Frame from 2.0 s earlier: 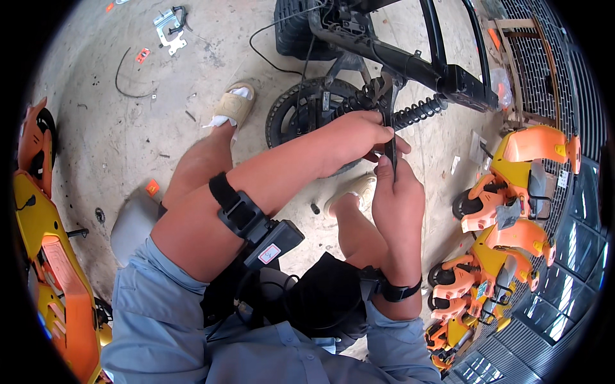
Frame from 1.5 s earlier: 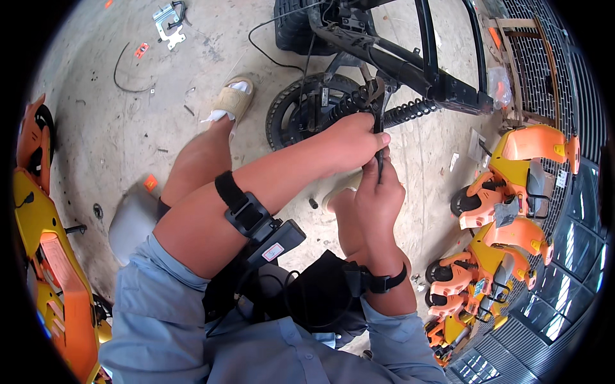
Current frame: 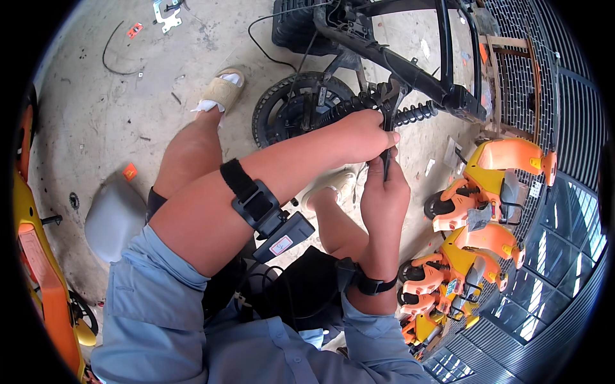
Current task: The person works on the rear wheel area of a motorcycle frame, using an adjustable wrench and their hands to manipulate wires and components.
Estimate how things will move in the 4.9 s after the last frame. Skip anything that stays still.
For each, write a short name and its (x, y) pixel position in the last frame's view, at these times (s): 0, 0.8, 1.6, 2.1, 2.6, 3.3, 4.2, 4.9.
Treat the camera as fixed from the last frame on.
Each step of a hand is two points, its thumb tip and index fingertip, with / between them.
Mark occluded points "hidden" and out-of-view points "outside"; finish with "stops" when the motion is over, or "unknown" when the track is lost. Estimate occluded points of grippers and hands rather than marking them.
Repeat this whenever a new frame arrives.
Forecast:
adjustable wrench: (388, 125) (406, 125) (400, 124) (403, 119) (421, 104) (396, 110) (363, 102) (373, 130)
left hand: (397, 135)/(392, 143) (420, 130)/(406, 148) (413, 132)/(397, 147) (419, 125)/(407, 143) (432, 100)/(429, 129) (404, 111)/(392, 128) (367, 80)/(363, 110) (343, 59)/(330, 86)
right hand: (376, 157)/(381, 149) (410, 167)/(413, 163) (401, 165)/(401, 156) (404, 160)/(407, 136) (428, 134)/(428, 114) (396, 143)/(402, 119) (361, 141)/(367, 129) (369, 157)/(368, 146)

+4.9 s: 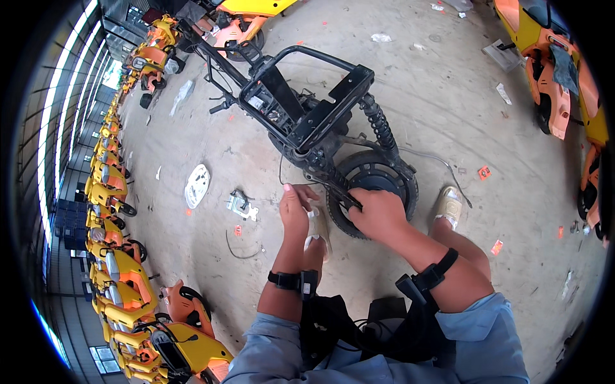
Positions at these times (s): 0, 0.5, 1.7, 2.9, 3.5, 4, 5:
adjustable wrench: (338, 192) (329, 184) (339, 195) hidden hidden hidden hidden
left hand: (283, 187)/(304, 196) (287, 176)/(271, 159) (323, 132)/(312, 106) (334, 125)/(321, 101) (327, 146)/(317, 122) (310, 158)/(296, 129) (327, 158)/(300, 123)
right hand: (353, 208)/(353, 200) (346, 198)/(349, 196) (359, 210)/(359, 208) (344, 224)/(344, 220) (349, 232)/(348, 226) (346, 252)/(344, 249) (358, 240)/(358, 236)

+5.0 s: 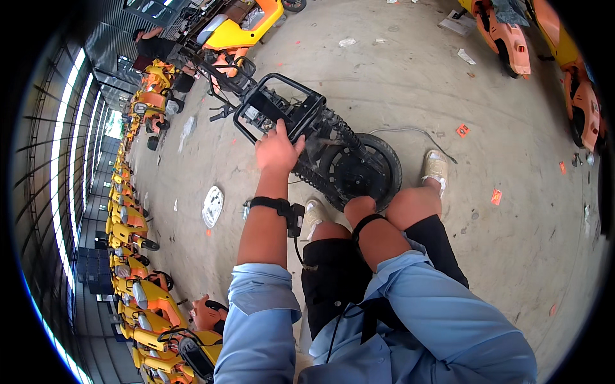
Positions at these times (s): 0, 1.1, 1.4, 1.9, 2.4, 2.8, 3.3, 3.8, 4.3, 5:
adjustable wrench: hidden hidden hidden hidden hidden hidden hidden (366, 171) (358, 168) (369, 188)
left hand: (302, 139)/(277, 118) (304, 128)/(288, 118) (305, 129)/(289, 122) (306, 125)/(288, 117) (312, 121)/(289, 114) (315, 122)/(291, 116) (315, 123)/(292, 118) (315, 120)/(296, 122) stops
right hand: (354, 211)/(354, 210) (360, 193)/(361, 193) (353, 187)/(354, 189) (357, 179)/(357, 181) (375, 200)/(376, 199) (376, 194)/(378, 194) (364, 192)/(364, 192) (361, 185)/(363, 186) (362, 189)/(364, 187) (374, 190)/(375, 192)

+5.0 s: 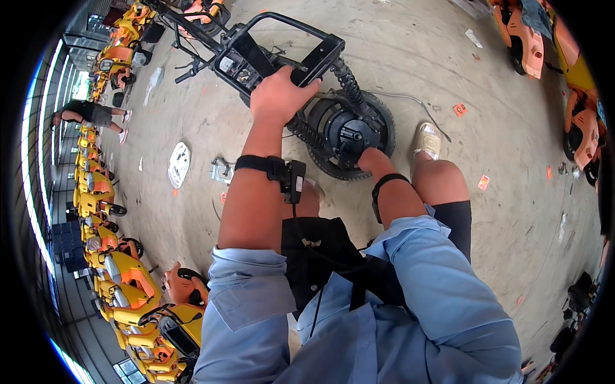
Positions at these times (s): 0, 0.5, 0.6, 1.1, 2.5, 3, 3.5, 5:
adjustable wrench: (357, 159) (361, 162) (357, 168) (358, 165) (355, 167) (368, 166) (362, 176) (367, 173)
right hand: (363, 162)/(364, 163) (358, 173)/(361, 170) (357, 177)/(360, 175) (358, 178)/(360, 179) (356, 179)/(359, 180) (361, 170)/(363, 181) (360, 165)/(356, 172) (363, 178)/(361, 185)

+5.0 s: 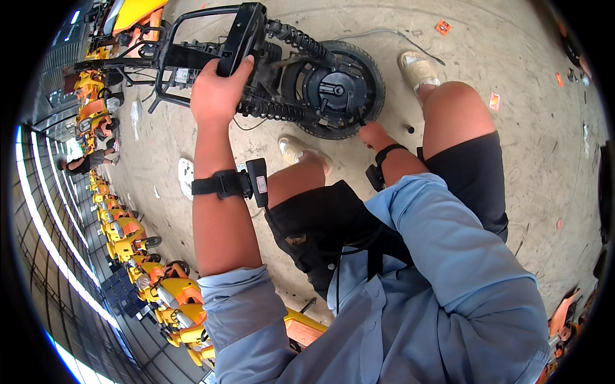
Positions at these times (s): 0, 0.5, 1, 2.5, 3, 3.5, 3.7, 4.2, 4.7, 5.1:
adjustable wrench: (363, 125) (360, 127) (364, 141) (367, 118) (357, 122) (357, 121) stops
left hand: (251, 60)/(232, 71) (252, 60)/(231, 70) (252, 61)/(230, 70) (247, 60)/(219, 69) (247, 58)/(224, 70) stops
right hand: (361, 132)/(362, 140) (356, 130)/(364, 141) (359, 135)/(356, 137) (368, 120)/(372, 127) (356, 119)/(362, 126) stops

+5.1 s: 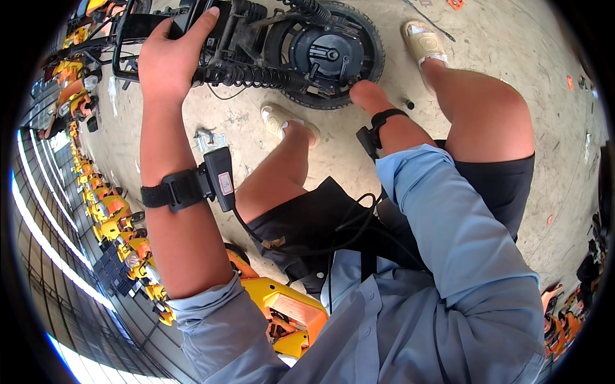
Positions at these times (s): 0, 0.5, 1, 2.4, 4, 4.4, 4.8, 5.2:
adjustable wrench: (353, 84) (358, 82) (355, 81) (348, 86) (352, 114) (358, 97) (358, 79) (351, 77)
right hand: (354, 87)/(358, 94) (355, 88)/(359, 89) (355, 89)/(360, 97) (349, 87)/(356, 92) (348, 104)/(352, 104) (358, 104)/(362, 106) (364, 92)/(366, 97) (363, 80)/(369, 84)

